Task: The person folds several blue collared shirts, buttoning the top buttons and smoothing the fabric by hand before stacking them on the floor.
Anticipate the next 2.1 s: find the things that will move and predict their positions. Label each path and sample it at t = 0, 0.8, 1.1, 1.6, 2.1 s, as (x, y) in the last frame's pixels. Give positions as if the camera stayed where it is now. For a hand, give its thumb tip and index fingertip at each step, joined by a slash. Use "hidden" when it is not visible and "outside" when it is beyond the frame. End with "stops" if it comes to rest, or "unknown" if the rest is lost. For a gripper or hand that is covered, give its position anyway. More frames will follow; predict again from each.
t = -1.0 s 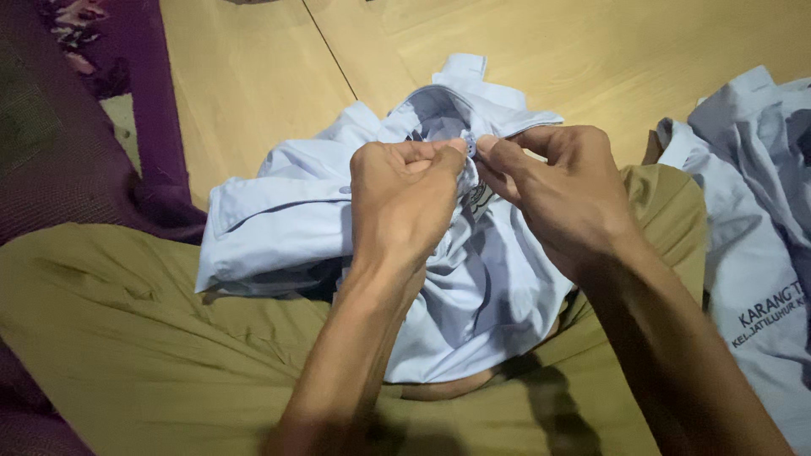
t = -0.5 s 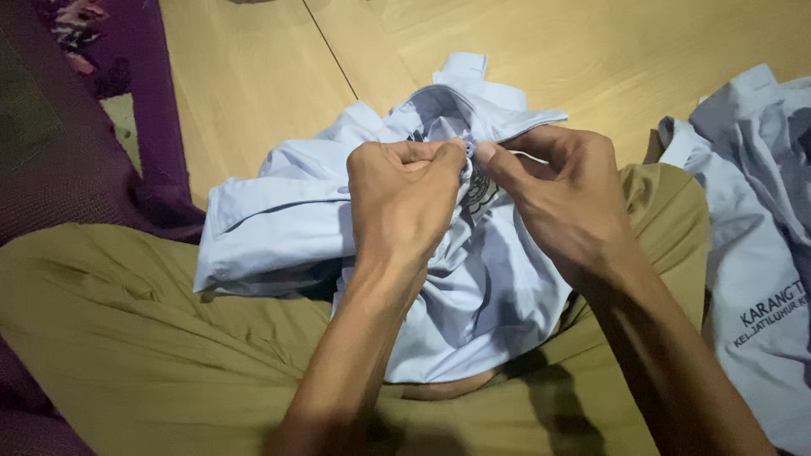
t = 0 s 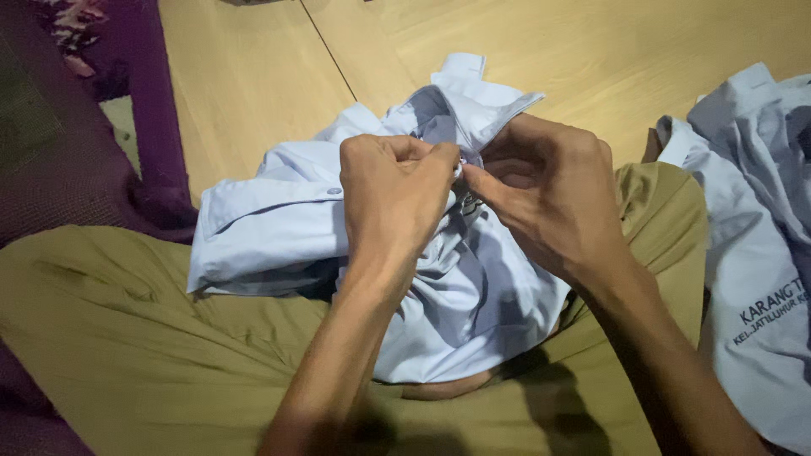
left hand: (445, 157)/(451, 179) (454, 151)/(455, 135) (484, 109)/(429, 108) (422, 154)/(461, 128) (435, 124)/(413, 112)
right hand: (463, 170)/(464, 161) (475, 160)/(482, 168) (469, 166)/(461, 163) (464, 164)/(466, 157) (457, 160)/(467, 154)

